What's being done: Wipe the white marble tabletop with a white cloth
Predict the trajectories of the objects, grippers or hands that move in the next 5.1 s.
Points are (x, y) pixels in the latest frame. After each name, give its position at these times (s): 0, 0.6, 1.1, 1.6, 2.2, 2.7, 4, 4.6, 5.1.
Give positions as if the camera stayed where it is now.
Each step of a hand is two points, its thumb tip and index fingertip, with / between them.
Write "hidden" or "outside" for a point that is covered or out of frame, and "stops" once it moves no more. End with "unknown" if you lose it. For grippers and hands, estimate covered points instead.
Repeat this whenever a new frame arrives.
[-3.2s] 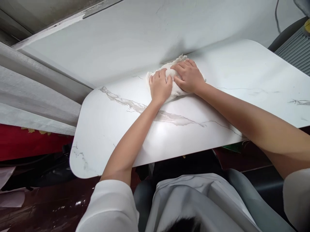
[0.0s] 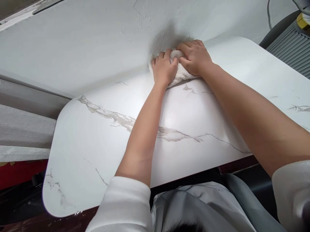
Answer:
white cloth: (177, 65) (184, 75) (218, 118) (232, 124) (226, 86) (218, 65) (215, 56) (213, 51) (219, 54)
left hand: (175, 58)/(176, 49) (179, 72)/(179, 63) (215, 112)/(208, 96) (234, 124)/(224, 103) (223, 81)/(219, 70) (217, 60)/(214, 50) (212, 48)/(210, 42) (210, 45)/(209, 39) (217, 46)/(215, 39)
right hand: (180, 58)/(174, 52) (186, 71)/(180, 64) (224, 117)/(212, 99) (238, 124)/(225, 103) (229, 78)/(217, 68) (221, 58)/(211, 51) (214, 46)/(211, 38) (216, 43)/(213, 35) (220, 43)/(217, 36)

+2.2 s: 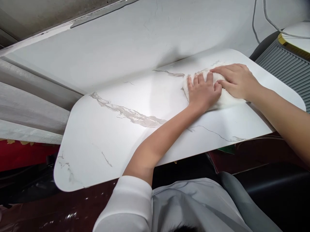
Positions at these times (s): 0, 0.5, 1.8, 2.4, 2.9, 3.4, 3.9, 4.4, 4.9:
white cloth: (217, 88) (212, 71) (209, 64) (208, 60) (213, 62) (234, 70) (268, 104) (274, 107) (242, 80)
left hand: (214, 83)/(212, 75) (210, 67)/(208, 59) (206, 57)/(205, 52) (205, 55)/(204, 50) (210, 56)/(210, 50) (232, 66)/(227, 59) (272, 100)/(266, 88) (277, 105)/(273, 92) (241, 76)/(240, 67)
right hand: (219, 81)/(210, 73) (214, 65)/(206, 59) (208, 55)/(206, 49) (210, 53)/(208, 47) (213, 53)/(211, 48) (235, 62)/(234, 56) (273, 94)/(270, 82) (276, 99)/(275, 86) (244, 71)/(241, 63)

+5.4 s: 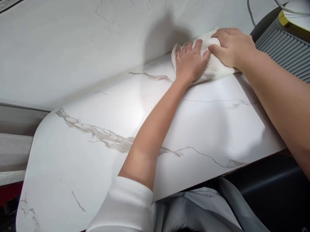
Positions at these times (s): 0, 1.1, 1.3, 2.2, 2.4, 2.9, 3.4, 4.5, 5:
white cloth: (208, 57) (201, 97) (208, 117) (205, 145) (200, 135) (172, 83) (162, 71) (164, 126) (162, 167)
left hand: (206, 50)/(204, 43) (199, 93)/(195, 80) (207, 115)/(203, 98) (204, 145)/(196, 121) (197, 132)/(193, 112) (165, 77)/(168, 70) (158, 61)/(160, 52) (157, 122)/(157, 107) (155, 163)/(154, 143)
right hand: (210, 47)/(211, 37) (203, 92)/(202, 74) (211, 116)/(215, 93) (207, 142)/(200, 119) (200, 128)/(194, 109) (170, 75)/(172, 69) (157, 59)/(161, 56) (164, 122)/(164, 102) (160, 166)/(159, 139)

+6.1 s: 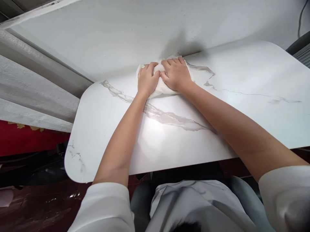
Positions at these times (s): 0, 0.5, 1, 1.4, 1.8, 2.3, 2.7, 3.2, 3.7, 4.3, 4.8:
white cloth: (161, 77) (159, 72) (160, 82) (162, 112) (166, 143) (156, 130) (142, 101) (134, 83) (132, 78) (135, 96) (138, 138)
left hand: (158, 71)/(161, 67) (155, 65)/(158, 62) (156, 79)/(158, 72) (157, 106)/(159, 97) (161, 140)/(162, 124) (150, 127)/(152, 114) (136, 98)/(139, 89) (130, 78)/(132, 73) (127, 72)/(129, 67) (130, 94)/(132, 85) (132, 136)/(134, 123)
right hand: (160, 68)/(162, 66) (155, 58)/(161, 60) (161, 78)/(160, 70) (163, 108)/(161, 94) (167, 142)/(165, 122) (155, 127)/(152, 112) (140, 96)/(139, 91) (134, 77)/(133, 73) (123, 67)/(132, 67) (132, 94)/(131, 83) (137, 139)/(134, 121)

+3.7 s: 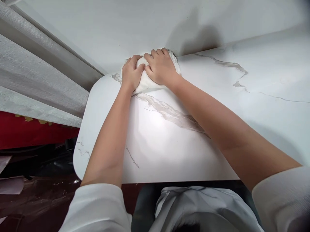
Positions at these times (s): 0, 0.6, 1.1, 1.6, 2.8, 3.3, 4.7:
white cloth: (146, 73) (149, 94) (154, 142) (151, 152) (125, 86) (123, 80) (120, 145)
left hand: (141, 66)/(143, 60) (145, 91)/(147, 81) (148, 140)/(150, 124) (144, 148)/(147, 132) (120, 82)/(121, 74) (117, 75)/(118, 68) unknown
right hand: (140, 59)/(147, 60) (148, 91)/(147, 78) (153, 144)/(150, 123) (149, 153)/(145, 130) (124, 79)/(129, 73) (121, 71)/(124, 67) (120, 143)/(121, 123)

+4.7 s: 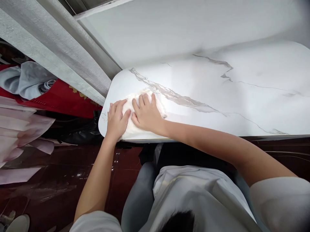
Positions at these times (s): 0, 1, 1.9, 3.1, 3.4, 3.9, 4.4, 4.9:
white cloth: (133, 115) (119, 120) (126, 90) (129, 75) (130, 75) (136, 89) (150, 115) (155, 118)
right hand: (133, 112)/(135, 99) (116, 121)/(117, 107) (125, 86)/(126, 81) (127, 66)/(132, 71) (128, 69)/(131, 67) (138, 87)/(138, 80) (151, 115)/(149, 101) (155, 115)/(156, 100)

